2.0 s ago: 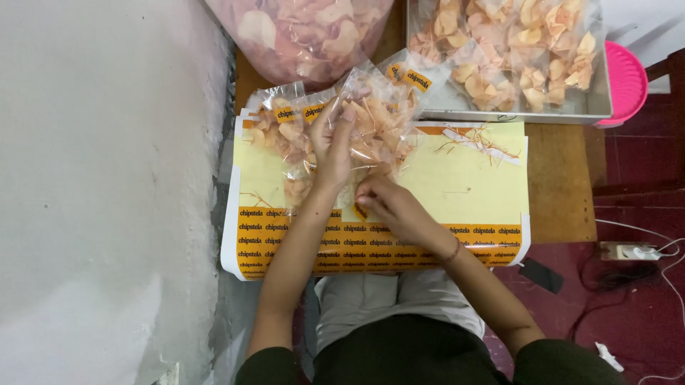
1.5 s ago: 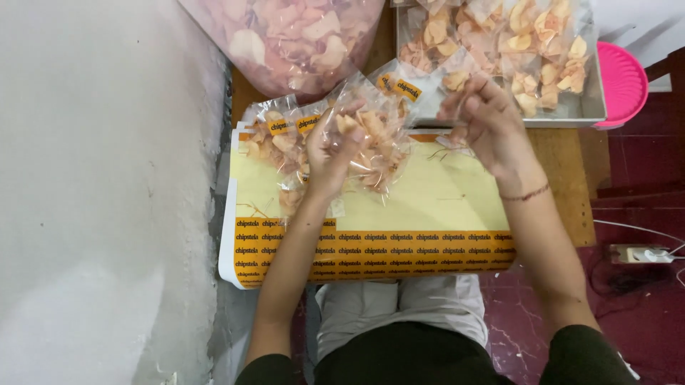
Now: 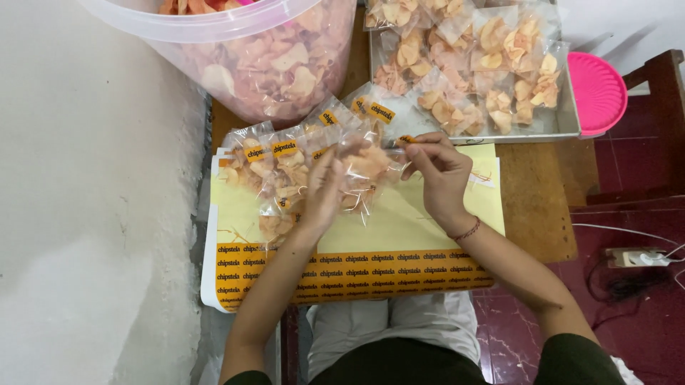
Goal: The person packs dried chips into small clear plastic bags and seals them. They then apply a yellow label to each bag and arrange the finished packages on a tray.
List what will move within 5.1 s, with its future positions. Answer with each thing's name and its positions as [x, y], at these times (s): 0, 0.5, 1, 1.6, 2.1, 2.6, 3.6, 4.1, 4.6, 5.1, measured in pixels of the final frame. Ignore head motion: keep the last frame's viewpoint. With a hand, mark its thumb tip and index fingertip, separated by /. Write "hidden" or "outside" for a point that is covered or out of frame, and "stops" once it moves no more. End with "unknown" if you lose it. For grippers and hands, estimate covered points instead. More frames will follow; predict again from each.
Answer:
clear bag of chips: [369, 165] [366, 158] [369, 160] [375, 166] [376, 167] [378, 167] [377, 169] [377, 177] [376, 181] [374, 183]
yellow chipstela label: [406, 140] [428, 114] [414, 154] [389, 165] [389, 166] [388, 168] [386, 167] [388, 175] [383, 176] [377, 177]
left hand: [336, 159]/[357, 138] [373, 177]/[363, 146] [370, 180]/[365, 163] [384, 180]/[384, 153] [385, 181]/[384, 151] [384, 180]/[385, 149] [379, 183]/[375, 159] [376, 176]/[377, 159] [370, 172]/[379, 164] [360, 166]/[372, 186]
right hand: [411, 148]/[408, 147] [441, 124]/[458, 112] [428, 151]/[431, 141] [400, 165]/[413, 152] [397, 165]/[412, 153] [396, 166]/[410, 154] [396, 165]/[410, 148] [388, 175]/[408, 150] [392, 174]/[418, 141] [390, 169]/[389, 162]

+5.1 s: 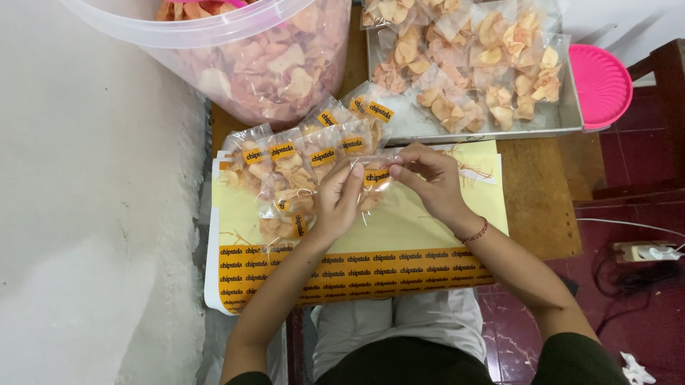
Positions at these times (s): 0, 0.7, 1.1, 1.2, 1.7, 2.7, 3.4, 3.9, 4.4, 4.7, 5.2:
clear bag of chips: [372, 183] [373, 180] [373, 181] [373, 180] [373, 181] [375, 180] [372, 181] [372, 181] [365, 169] [369, 146] [351, 144]
yellow chipstela label: [376, 178] [375, 173] [378, 173] [378, 174] [377, 173] [378, 173] [374, 174] [374, 174] [365, 162] [373, 131] [344, 134]
left hand: [357, 166]/[370, 186] [355, 164]/[371, 158] [367, 170]/[372, 156] [365, 169]/[373, 155] [363, 174]/[375, 153] [372, 179]/[375, 155] [362, 171]/[369, 154] [357, 175]/[368, 158] [346, 164]/[357, 148] [328, 164]/[304, 121] [368, 172]/[335, 125]
right hand: [389, 169]/[388, 162] [385, 177]/[385, 164] [385, 175]/[382, 159] [383, 175]/[380, 159] [384, 176]/[381, 159] [390, 170]/[387, 161] [384, 172]/[382, 162] [385, 173]/[383, 162] [380, 176]/[385, 134] [393, 158]/[404, 151] [382, 167]/[375, 153]

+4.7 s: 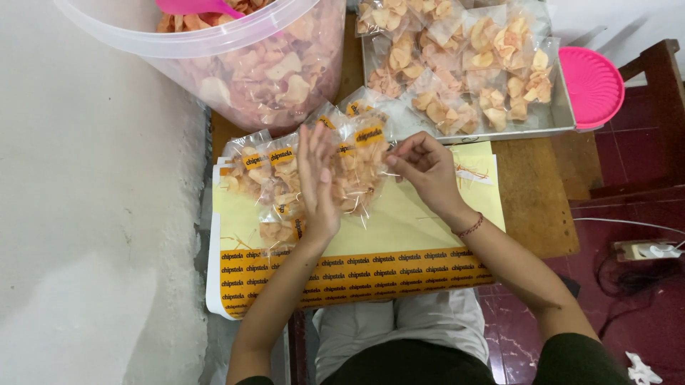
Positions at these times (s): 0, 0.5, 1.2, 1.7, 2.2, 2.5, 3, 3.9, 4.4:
clear bag of chips: [365, 149] [347, 147] [343, 139] stops
yellow chipstela label: [368, 135] [339, 137] [338, 131] stops
clear bag of chips: [438, 107] [438, 107] [437, 103] [423, 102] [366, 175] [362, 184] [295, 176] [266, 140] [250, 137]
yellow sticker sheet: [359, 226] [359, 226] [359, 226] [359, 226] [359, 226] [359, 226] [359, 226] [382, 232] [382, 235]
labelled clear bag of chips: [280, 232] [280, 232] [280, 232] [280, 232] [280, 232] [280, 232] [280, 232] [280, 232] [314, 215]
left hand: [324, 167]/[300, 126] [364, 175]/[331, 129] [351, 163]/[354, 151] [353, 165]/[358, 155] [348, 168]/[357, 159] [350, 167]/[358, 160] [275, 189]/[278, 174] [250, 132]/[256, 120] [230, 128]/[236, 118]
right hand: [388, 160]/[399, 154] [378, 169]/[371, 156] [445, 114]/[458, 90] [431, 113]/[438, 92] [386, 177]/[381, 156] [388, 175]/[381, 141] [510, 106]/[473, 136] [388, 275]/[377, 247] [335, 242]/[307, 231]

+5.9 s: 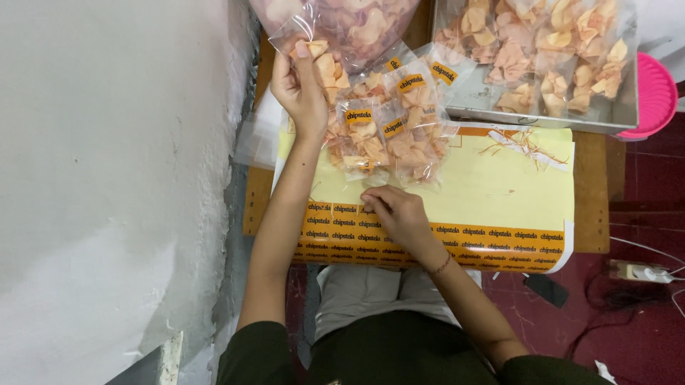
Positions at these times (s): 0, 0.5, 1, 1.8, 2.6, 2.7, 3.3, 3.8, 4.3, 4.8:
left hand: [300, 50]/[305, 37] [304, 49]/[311, 40] [305, 52]/[312, 40] [309, 50]/[320, 49] [309, 47]/[318, 44] [308, 48]/[317, 42] [308, 48]/[320, 45] [311, 47]/[321, 50] [311, 48]/[320, 45] [311, 47]/[320, 42]
right hand: [365, 201]/[362, 196] [330, 219]/[328, 215] [366, 204]/[357, 196] [514, 163]/[512, 156] [532, 161]/[535, 156] [547, 168]/[552, 158] [466, 148]/[468, 149] [464, 153]/[468, 156] [527, 156]/[530, 153] [550, 164]/[533, 165]

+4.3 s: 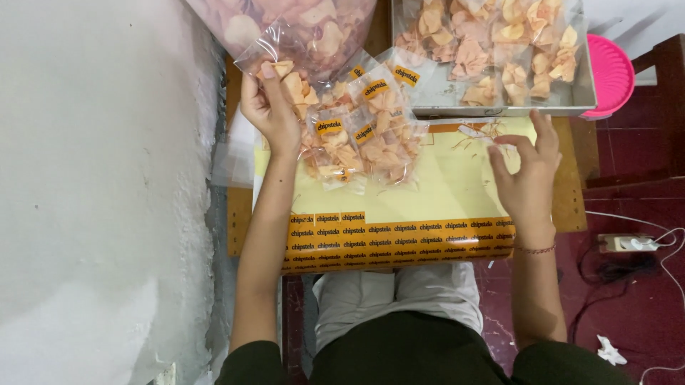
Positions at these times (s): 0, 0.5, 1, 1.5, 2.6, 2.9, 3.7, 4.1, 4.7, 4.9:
clear bag of chips: [288, 79] [288, 79] [288, 79] [288, 80] [290, 82] [292, 82] [294, 82] [294, 82] [301, 84] [317, 93]
left hand: [267, 68]/[277, 64] [266, 68]/[276, 61] [267, 68]/[279, 65] [271, 71]/[276, 60] [268, 71]/[272, 60] [270, 72]/[274, 61] [273, 72]/[275, 60] [272, 72]/[273, 60] [284, 71]/[291, 63] [304, 76]/[311, 66]
right hand: [493, 148]/[496, 144] [517, 152]/[501, 155] [509, 146]/[505, 137] [353, 223]/[346, 209] [355, 213]/[343, 210] [355, 216]/[343, 213] stops

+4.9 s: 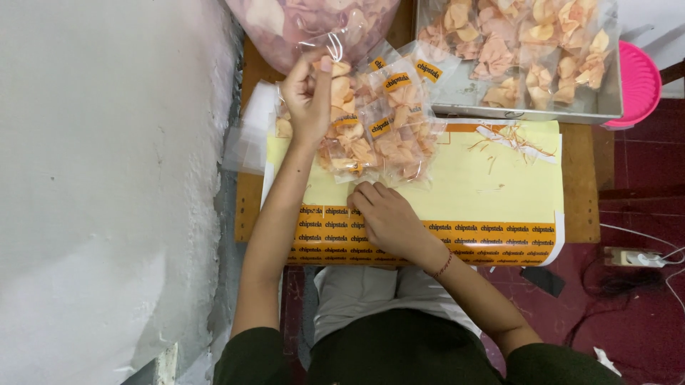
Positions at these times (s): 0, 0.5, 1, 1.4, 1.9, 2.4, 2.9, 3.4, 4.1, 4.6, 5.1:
clear bag of chips: [338, 81] [354, 90] [354, 90] [370, 115] [369, 120] [370, 122] [368, 123] [370, 122] [372, 115] [385, 98] [398, 117]
yellow chipstela label: [356, 212] [356, 212] [356, 212] [357, 212] [358, 213] [358, 214] [359, 213] [358, 211] [387, 190] [431, 106] [426, 126]
left hand: [327, 62]/[334, 53] [348, 71]/[355, 63] [348, 70]/[357, 65] [380, 97]/[387, 95] [379, 104]/[389, 100] [382, 110]/[391, 105] [383, 105]/[392, 102] [381, 108]/[390, 103] [381, 96]/[392, 94] [386, 89]/[392, 65] [410, 117]/[419, 102]
right hand: [370, 212]/[353, 207] [373, 214]/[353, 207] [373, 211]/[351, 199] [358, 213]/[349, 208] [358, 206]/[351, 198] [361, 206]/[352, 204] [356, 210]/[356, 204] [352, 210]/[352, 204] [398, 170]/[384, 173] [440, 100]/[435, 88] [430, 130]/[439, 85]

